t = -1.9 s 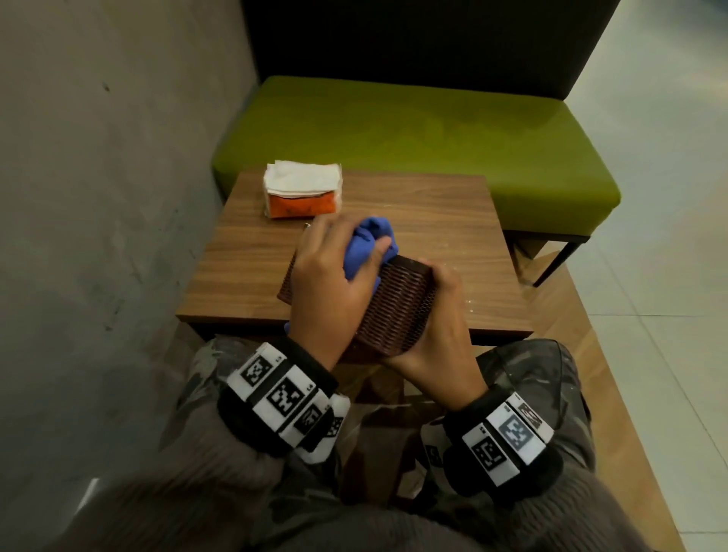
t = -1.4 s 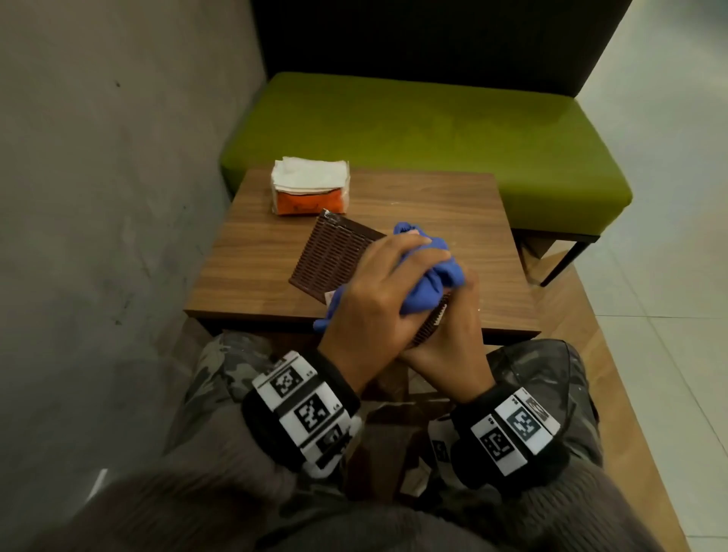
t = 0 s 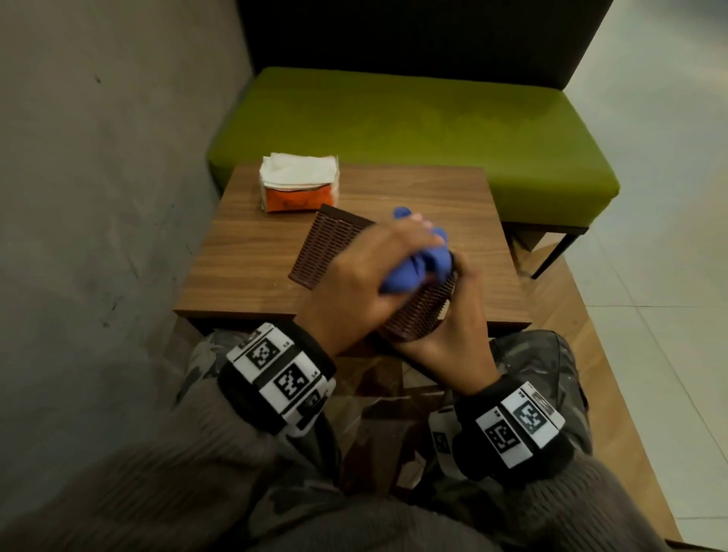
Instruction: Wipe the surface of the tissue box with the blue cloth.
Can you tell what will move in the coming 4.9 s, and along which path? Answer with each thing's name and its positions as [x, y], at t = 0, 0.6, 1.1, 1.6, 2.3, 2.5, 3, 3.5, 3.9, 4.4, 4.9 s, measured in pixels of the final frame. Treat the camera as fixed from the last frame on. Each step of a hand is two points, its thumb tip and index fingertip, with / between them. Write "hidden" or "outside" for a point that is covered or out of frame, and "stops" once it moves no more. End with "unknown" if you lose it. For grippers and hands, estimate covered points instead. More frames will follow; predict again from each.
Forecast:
brown woven tissue box: [370, 273] [377, 258] [387, 272] [391, 264] [388, 272] [375, 281] [392, 285] [369, 279] [371, 282] [391, 296] [401, 275]
blue cloth: [415, 262] [406, 313] [327, 232] [279, 297] [310, 295] [337, 309] [358, 222] [425, 267] [412, 275] [367, 253] [363, 279]
left hand: [420, 271]/[432, 239] [410, 325]/[430, 292] [346, 229]/[336, 209] [294, 248]/[287, 245] [346, 327]/[349, 213] [366, 335]/[378, 223] [388, 229]/[367, 190] [419, 284]/[435, 244] [410, 294]/[432, 254] [363, 271]/[385, 235] [352, 299]/[374, 257]
right hand: [381, 320]/[430, 254] [395, 324]/[455, 248] [397, 327]/[458, 244] [402, 328]/[462, 244] [404, 321]/[466, 232] [359, 336]/[424, 224] [369, 316]/[414, 249] [365, 325]/[420, 250] [373, 320]/[403, 256] [370, 334]/[430, 251] [381, 321]/[445, 238]

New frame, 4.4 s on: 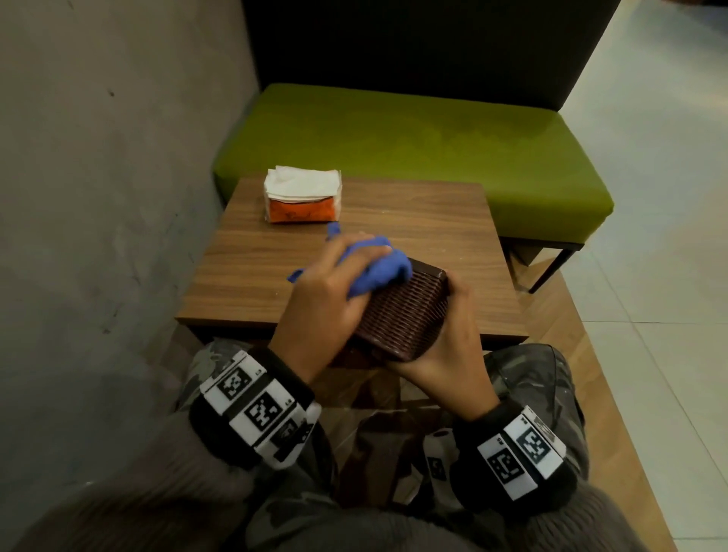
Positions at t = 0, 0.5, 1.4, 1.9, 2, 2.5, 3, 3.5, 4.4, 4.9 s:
brown woven tissue box: [392, 307] [403, 287] [403, 297] [406, 286] [401, 294] [391, 297] [386, 303] [361, 286] [390, 305] [371, 298]
blue cloth: [370, 265] [365, 290] [342, 291] [292, 341] [292, 336] [335, 320] [325, 276] [398, 277] [315, 297] [313, 361]
left hand: [365, 282]/[387, 248] [354, 309]/[377, 269] [347, 237]/[349, 222] [329, 326]/[329, 248] [333, 349]/[331, 229] [360, 347]/[371, 239] [356, 249]/[337, 208] [416, 300]/[425, 279] [318, 253]/[320, 240] [282, 245]/[338, 274]
right hand: [372, 344]/[431, 264] [382, 331]/[445, 252] [387, 344]/[452, 266] [405, 343]/[458, 255] [403, 356]/[452, 256] [383, 341]/[435, 245] [383, 346]/[432, 265] [378, 346]/[432, 268] [395, 350]/[446, 265] [381, 362]/[399, 273]

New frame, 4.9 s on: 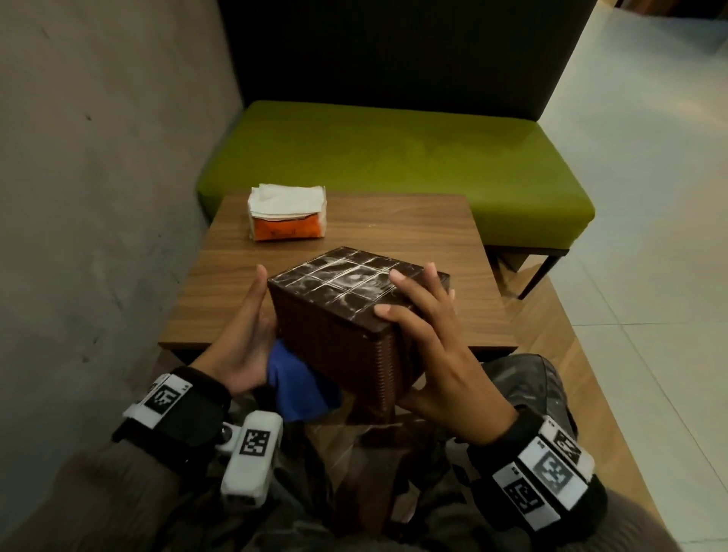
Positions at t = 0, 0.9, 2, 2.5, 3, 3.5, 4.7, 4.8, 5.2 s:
brown woven tissue box: [355, 319] [401, 276] [424, 281] [425, 279] [436, 284] [431, 286] [430, 294] [433, 294] [439, 294]
blue cloth: [298, 385] [353, 373] [371, 325] [375, 327] [362, 345] [357, 350] [341, 362] [348, 330] [345, 330]
left hand: [263, 268]/[322, 294] [354, 312]/[355, 292] [385, 343]/[396, 312] [394, 327]/[401, 300] [378, 358]/[388, 334] [377, 339]/[387, 316] [354, 331]/[363, 307] [361, 338]/[369, 314] [355, 337]/[360, 308]
right hand: [366, 385]/[380, 295] [417, 305]/[407, 294] [435, 295]/[463, 289] [424, 299]/[463, 288] [440, 298]/[480, 280] [439, 307]/[475, 290] [448, 317]/[473, 293] [452, 316]/[473, 292] [458, 317]/[483, 282]

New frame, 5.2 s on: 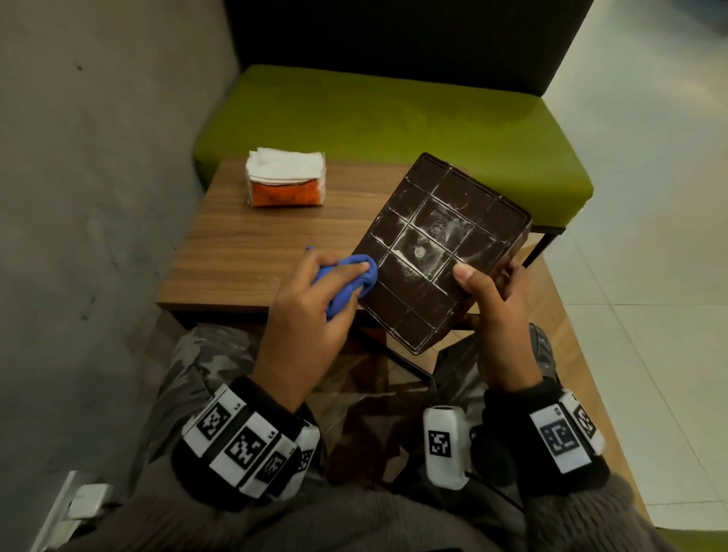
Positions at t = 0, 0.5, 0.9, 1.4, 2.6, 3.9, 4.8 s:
brown woven tissue box: [438, 250] [435, 274] [436, 283] [420, 310] [417, 311] [417, 314] [410, 306]
blue cloth: [345, 282] [351, 316] [357, 333] [335, 354] [325, 355] [364, 353] [389, 380]
left hand: [355, 289]/[360, 262] [363, 324]/[372, 301] [370, 331]/[382, 301] [351, 353]/[361, 327] [334, 310]/[338, 287] [373, 367]/[384, 335] [395, 401]/[408, 362]
right hand: [456, 269]/[482, 241] [456, 293]/[484, 256] [455, 308]/[487, 266] [445, 338]/[470, 286] [432, 340]/[464, 292] [434, 343]/[458, 305] [432, 340]/[456, 306]

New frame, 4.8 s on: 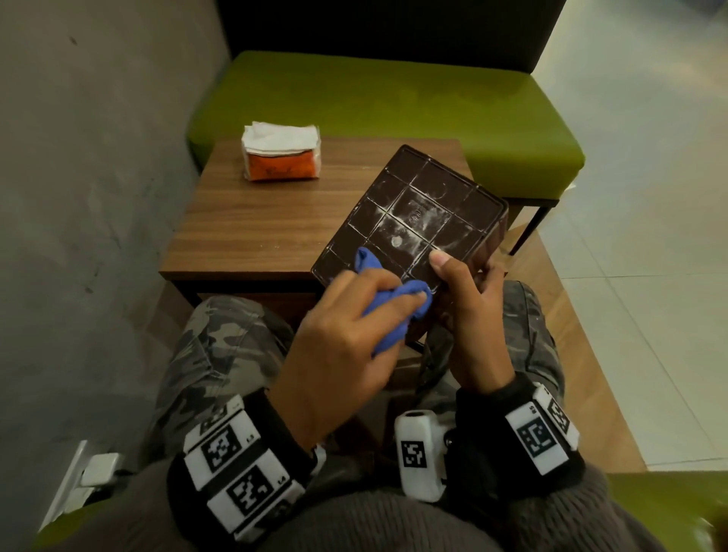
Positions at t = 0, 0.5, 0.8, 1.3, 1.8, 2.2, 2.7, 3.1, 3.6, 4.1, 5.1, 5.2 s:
brown woven tissue box: [409, 237] [410, 253] [404, 257] [412, 254] [384, 264] [361, 204] [406, 227] [404, 232] [398, 231] [402, 218] [402, 226] [408, 218]
blue cloth: [391, 302] [328, 290] [313, 290] [359, 278] [286, 336] [339, 332] [294, 246] [373, 267] [354, 287] [388, 291] [382, 300] [343, 286]
left hand: [398, 319]/[409, 285] [348, 250]/[348, 223] [342, 242]/[340, 230] [375, 286]/[375, 274] [332, 280]/[353, 265] [342, 245]/[357, 258] [300, 229]/[290, 210] [379, 280]/[387, 248] [360, 267]/[369, 244] [384, 304]/[397, 275] [384, 313]/[393, 286] [350, 276]/[362, 249]
right hand: [432, 259]/[454, 241] [429, 270]/[457, 240] [426, 272]/[453, 241] [434, 271]/[457, 242] [426, 244]/[407, 240] [392, 253]/[409, 227] [438, 238]/[472, 220] [434, 241]/[489, 216] [429, 246]/[495, 213] [433, 229]/[496, 204] [434, 229]/[499, 211] [439, 231]/[500, 208]

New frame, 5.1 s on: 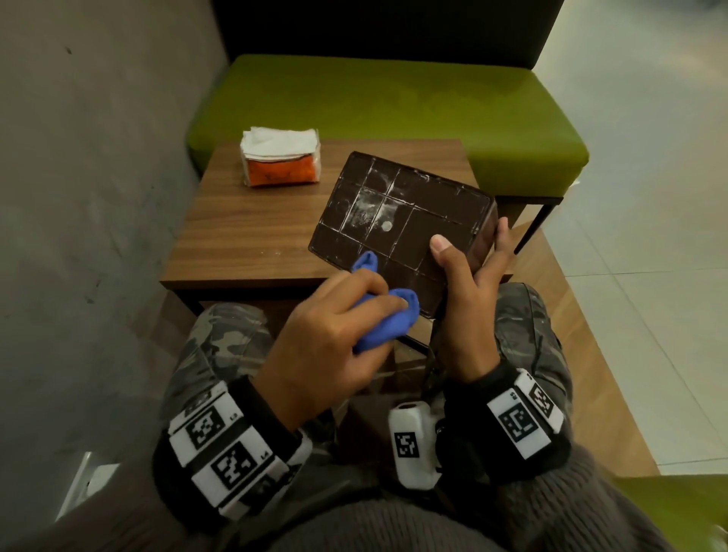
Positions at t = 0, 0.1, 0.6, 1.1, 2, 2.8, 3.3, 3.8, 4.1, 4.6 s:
brown woven tissue box: [404, 233] [410, 225] [406, 234] [420, 231] [425, 231] [430, 226] [427, 235] [415, 244] stops
blue cloth: [384, 312] [344, 297] [338, 253] [329, 284] [315, 252] [348, 344] [340, 252] [383, 289] [351, 271] [371, 289]
left hand: [387, 325]/[396, 297] [351, 287]/[363, 259] [345, 259]/[349, 228] [339, 248]/[344, 227] [318, 229]/[313, 214] [373, 268]/[387, 264] [358, 263]/[354, 226] [373, 304]/[393, 278] [347, 290]/[367, 264] [362, 307]/[386, 275]
right hand: [437, 238]/[503, 216] [442, 239]/[504, 213] [444, 246]/[494, 217] [458, 243]/[503, 219] [470, 241]/[496, 216] [436, 255]/[444, 234] [438, 250]/[448, 237] [425, 251]/[449, 231] stops

